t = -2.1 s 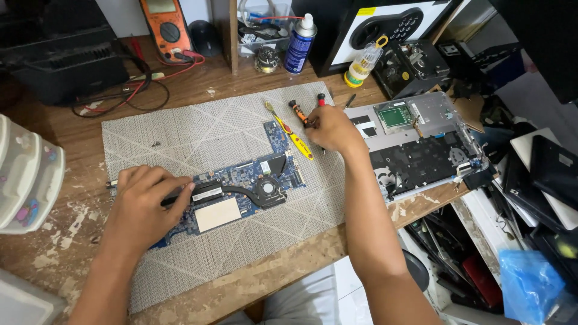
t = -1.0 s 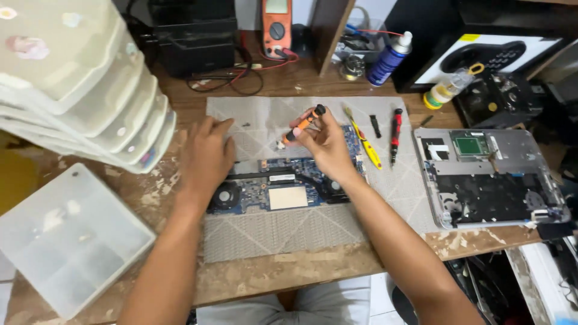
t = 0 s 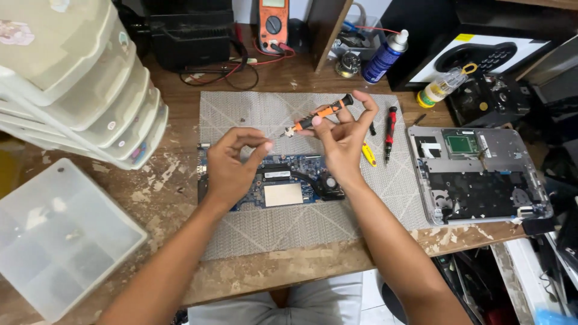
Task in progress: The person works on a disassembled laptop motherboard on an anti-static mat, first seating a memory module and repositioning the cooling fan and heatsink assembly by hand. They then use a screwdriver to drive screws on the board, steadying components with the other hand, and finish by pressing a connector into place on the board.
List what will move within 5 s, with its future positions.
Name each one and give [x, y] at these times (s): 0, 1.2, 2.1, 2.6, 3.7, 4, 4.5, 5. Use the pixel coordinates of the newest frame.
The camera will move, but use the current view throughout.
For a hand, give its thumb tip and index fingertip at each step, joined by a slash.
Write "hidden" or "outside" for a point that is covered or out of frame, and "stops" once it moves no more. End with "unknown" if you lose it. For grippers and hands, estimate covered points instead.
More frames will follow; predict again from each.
orange and black precision screwdriver: [316, 116] [317, 123] [277, 156] [278, 155] [269, 166] [269, 167] [270, 164] [271, 161]
tiny dark screw: [273, 140] [280, 152] hidden hidden hidden hidden hidden hidden
left hand: [271, 145]/[264, 135] [274, 155]/[272, 139] [259, 178]/[260, 163] stops
right hand: [319, 119]/[356, 94] [313, 126]/[347, 97] [278, 166]/[284, 143] [280, 164]/[288, 142] [272, 176]/[274, 158] [269, 179]/[274, 159] [271, 176]/[274, 153] [274, 173]/[279, 153]

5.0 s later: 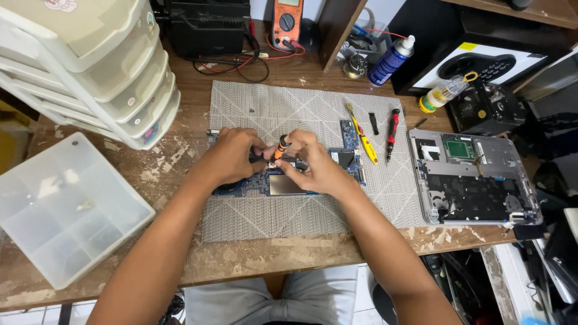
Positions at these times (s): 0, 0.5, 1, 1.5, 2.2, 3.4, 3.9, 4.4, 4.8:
right hand: [281, 163]/[288, 142] [278, 163]/[286, 144] [270, 169]/[280, 149] [276, 165]/[283, 144] [277, 163]/[285, 139] [280, 165]/[290, 143] [279, 164]/[291, 139] [274, 161]/[290, 138] [273, 161]/[289, 138]

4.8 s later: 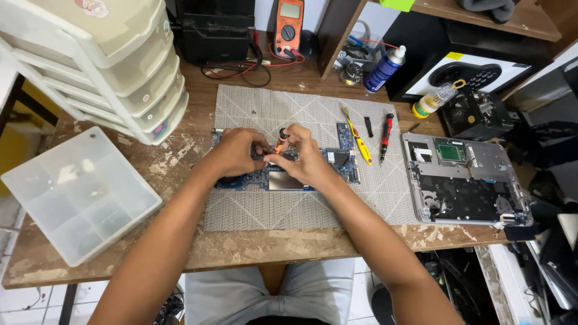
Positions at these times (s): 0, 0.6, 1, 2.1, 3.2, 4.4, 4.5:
orange and black precision screwdriver: [279, 145] [277, 146] [275, 147] [274, 150] [330, 112] [321, 118] [321, 118]
left hand: [263, 166]/[267, 154] [265, 167]/[266, 156] [264, 166]/[266, 155] [268, 165]/[269, 155] [279, 164]/[281, 153] [296, 153]/[294, 140] [296, 151]/[297, 139]
right hand: [273, 156]/[287, 134] [272, 159]/[278, 133] [269, 160]/[274, 132] [271, 160]/[281, 139] [315, 121]/[349, 91] [312, 127]/[344, 92] [311, 127]/[344, 92]

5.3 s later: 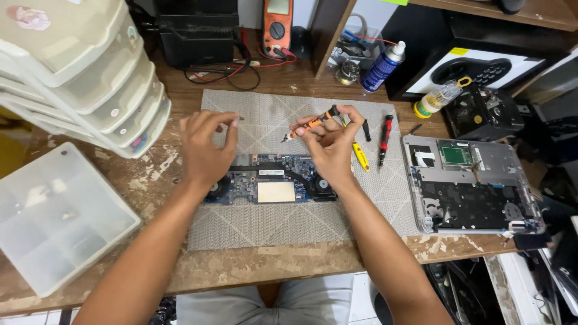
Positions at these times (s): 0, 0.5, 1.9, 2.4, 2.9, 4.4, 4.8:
tiny dark screw: hidden hidden hidden [243, 132] hidden [271, 142] [271, 141]
left hand: [234, 123]/[241, 117] [235, 125]/[242, 121] [225, 136]/[248, 137] [236, 136]/[241, 134] [251, 130]/[253, 129] [270, 145]/[273, 138] [268, 144]/[273, 138]
right hand: [300, 130]/[337, 108] [291, 133]/[321, 119] [294, 133]/[323, 118] [294, 133]/[323, 118] [295, 132]/[326, 114] [302, 128]/[338, 113] [303, 129]/[338, 112]

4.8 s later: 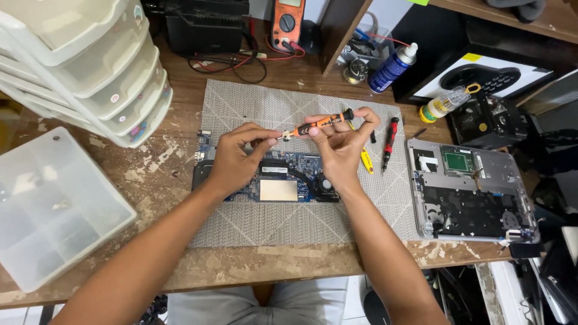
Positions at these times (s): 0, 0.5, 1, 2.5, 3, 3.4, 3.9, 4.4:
orange and black precision screwdriver: [318, 125] [317, 124] [309, 134] [299, 145] stops
left hand: [274, 140]/[280, 135] [278, 142]/[280, 130] [278, 167]/[282, 151] [277, 175]/[279, 164] stops
right hand: [312, 127]/[350, 111] [311, 130]/[349, 109] [302, 141]/[325, 114] [300, 155]/[306, 133] [300, 152]/[310, 128] [295, 155]/[307, 130] [298, 152]/[315, 129] [295, 152]/[310, 127]

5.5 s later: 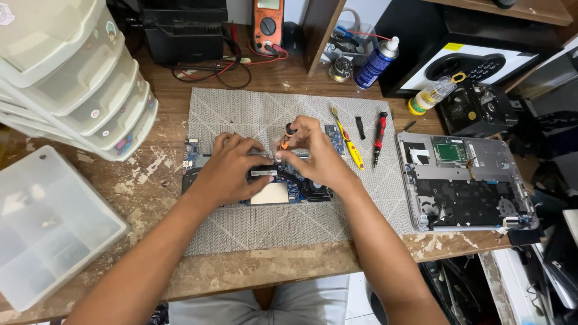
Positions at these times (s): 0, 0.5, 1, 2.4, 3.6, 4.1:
left hand: [268, 180]/[269, 166] [269, 185]/[269, 166] [275, 194]/[269, 165] [274, 189]/[269, 166] [277, 188]/[271, 166] [225, 149]/[233, 138]

